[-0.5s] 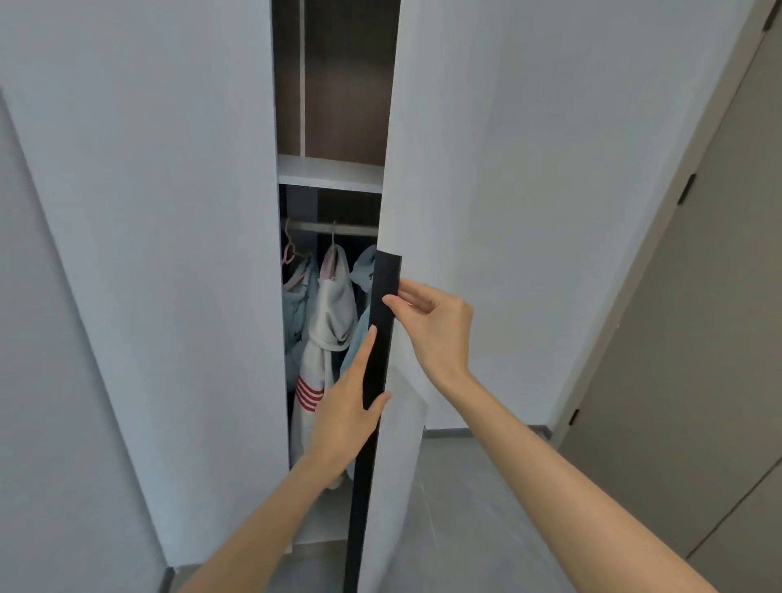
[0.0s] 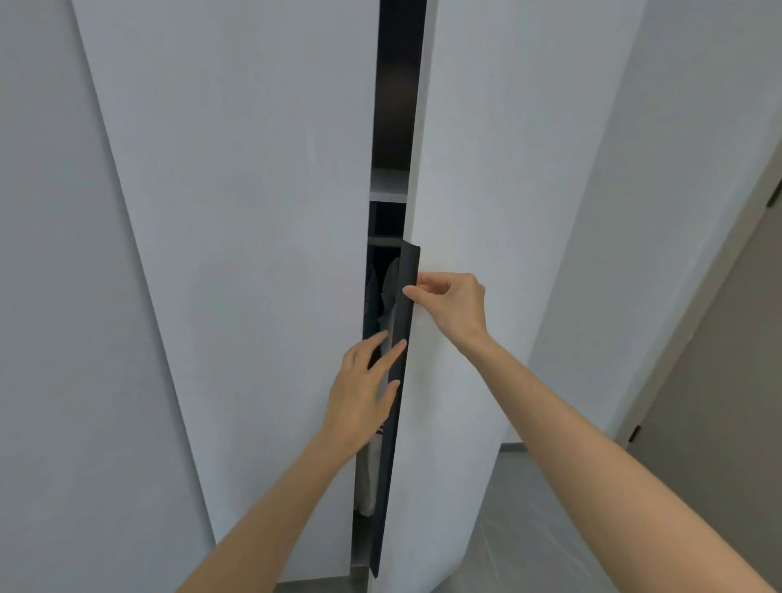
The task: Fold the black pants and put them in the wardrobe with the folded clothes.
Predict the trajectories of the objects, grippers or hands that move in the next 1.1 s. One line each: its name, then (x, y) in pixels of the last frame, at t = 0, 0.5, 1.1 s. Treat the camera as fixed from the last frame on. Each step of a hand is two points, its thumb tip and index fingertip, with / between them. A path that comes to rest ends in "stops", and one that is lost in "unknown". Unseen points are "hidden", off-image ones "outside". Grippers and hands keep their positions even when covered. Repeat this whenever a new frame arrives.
white wardrobe door with long black handle: (491, 245) (473, 232) (468, 224)
left hand: (398, 378)/(403, 334) (349, 368)/(371, 323) (334, 340)/(364, 304)
right hand: (406, 285)/(410, 276) (370, 258)/(375, 259) (366, 248)/(372, 251)

